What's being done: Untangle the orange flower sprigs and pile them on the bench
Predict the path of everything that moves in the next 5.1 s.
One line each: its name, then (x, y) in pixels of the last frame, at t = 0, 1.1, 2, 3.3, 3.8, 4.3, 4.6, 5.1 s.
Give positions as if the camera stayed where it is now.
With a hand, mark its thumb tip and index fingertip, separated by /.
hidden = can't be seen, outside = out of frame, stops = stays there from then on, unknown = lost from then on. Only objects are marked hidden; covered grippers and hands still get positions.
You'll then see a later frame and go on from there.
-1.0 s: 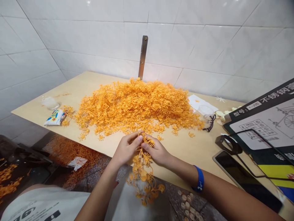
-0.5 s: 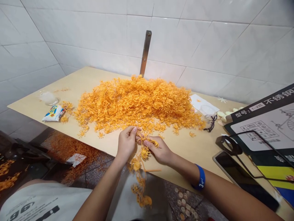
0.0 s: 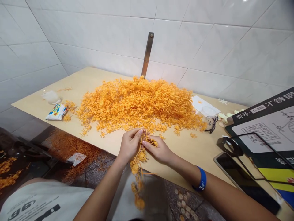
orange plastic flower sprig: (139, 165) (145, 173) (147, 169) (145, 166) (150, 159) (147, 157) (148, 156) (140, 156)
left hand: (144, 130)/(147, 132) (136, 126)/(141, 131) (153, 144)/(159, 137) (138, 127)/(142, 129) (142, 129)/(146, 127) (156, 156)/(151, 134) (160, 159)/(153, 128) (146, 134)/(151, 130)
right hand: (142, 141)/(144, 147) (142, 148)/(149, 155) (145, 151)/(151, 155) (144, 146)/(148, 156) (150, 135)/(146, 138) (149, 132)/(150, 136) (149, 133)/(148, 136) (148, 136)/(144, 141)

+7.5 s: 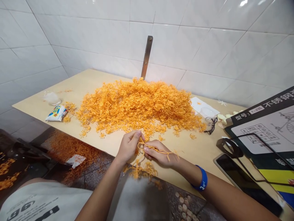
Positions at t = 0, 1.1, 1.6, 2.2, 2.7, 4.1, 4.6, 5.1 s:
orange plastic flower sprig: (145, 160) (146, 159) (149, 160) (151, 161) (150, 161) (138, 166) (138, 166) (146, 163)
left hand: (141, 131)/(146, 140) (147, 134)/(147, 138) (141, 130)/(138, 140) (140, 127)/(144, 127) (140, 128)/(147, 132) (142, 148)/(137, 151) (144, 161)/(142, 159) (141, 158)/(141, 153)
right hand: (144, 147)/(149, 157) (140, 142)/(143, 146) (144, 144)/(148, 154) (148, 140)/(151, 150) (152, 132)/(151, 143) (142, 163)/(136, 156) (141, 160)/(135, 162) (147, 146)/(141, 147)

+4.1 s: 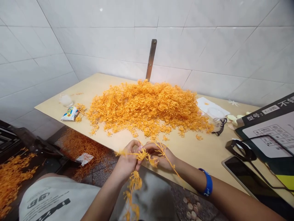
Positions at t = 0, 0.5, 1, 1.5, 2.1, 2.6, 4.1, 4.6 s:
orange plastic flower sprig: (142, 163) (142, 163) (150, 160) (144, 156) (146, 161) (150, 157) (161, 157) (163, 162)
left hand: (146, 146)/(141, 149) (148, 159)/(146, 157) (145, 156)/(145, 152) (139, 147)/(138, 150) (146, 160)/(144, 162) (149, 157)/(145, 164) (134, 123)/(138, 125) (133, 125)/(132, 116)
right hand: (146, 161)/(141, 154) (145, 157)/(139, 159) (151, 145)/(146, 145) (150, 152)/(145, 147) (143, 157)/(146, 160) (146, 151)/(148, 159) (153, 143)/(153, 150) (151, 143)/(153, 153)

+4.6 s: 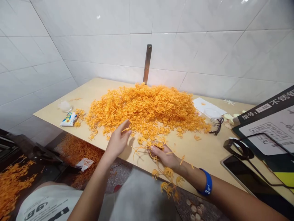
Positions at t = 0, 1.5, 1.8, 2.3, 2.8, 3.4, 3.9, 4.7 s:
orange plastic flower sprig: (162, 165) (166, 167) (164, 167) (160, 161) (152, 166) (164, 158) (165, 159) (162, 146)
left hand: (131, 129)/(130, 120) (137, 128)/(139, 130) (126, 118)/(127, 114) (147, 152)/(149, 151) (146, 152)/(150, 143) (122, 131)/(127, 129) (154, 144)/(157, 135) (148, 140)/(150, 136)
right hand: (150, 146)/(152, 156) (147, 149)/(152, 159) (150, 148)/(153, 158) (156, 139)/(153, 147) (154, 155)/(146, 153) (155, 147)/(154, 157) (152, 143)/(153, 153) (161, 132)/(160, 141)

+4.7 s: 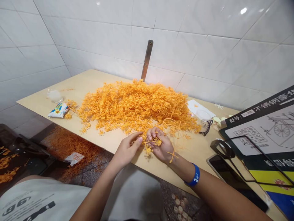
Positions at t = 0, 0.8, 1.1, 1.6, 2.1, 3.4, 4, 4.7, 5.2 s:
orange plastic flower sprig: (155, 142) (148, 165) (156, 171) (158, 153) (159, 156) (155, 162) (159, 165) (202, 102) (142, 148)
left hand: (142, 137)/(144, 132) (142, 136)/(142, 145) (123, 127)/(124, 133) (135, 129)/(137, 123) (151, 149)/(149, 125) (146, 149)/(145, 136) (137, 145)/(133, 155) (140, 133)/(143, 124) (108, 148)/(134, 122)
right hand: (155, 129)/(154, 138) (137, 150)/(149, 157) (141, 154)/(155, 160) (148, 133)/(147, 142) unknown

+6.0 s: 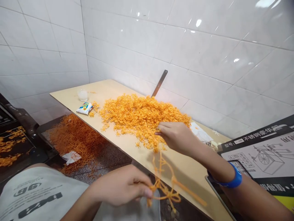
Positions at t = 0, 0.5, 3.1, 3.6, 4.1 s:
orange plastic flower sprig: (163, 187) (98, 169) hidden hidden hidden
left hand: (155, 194)/(145, 210) (86, 180)/(80, 197) unknown
right hand: (158, 129)/(166, 137) (189, 116)/(182, 116) (119, 190)/(112, 197) (119, 192)/(118, 197) unknown

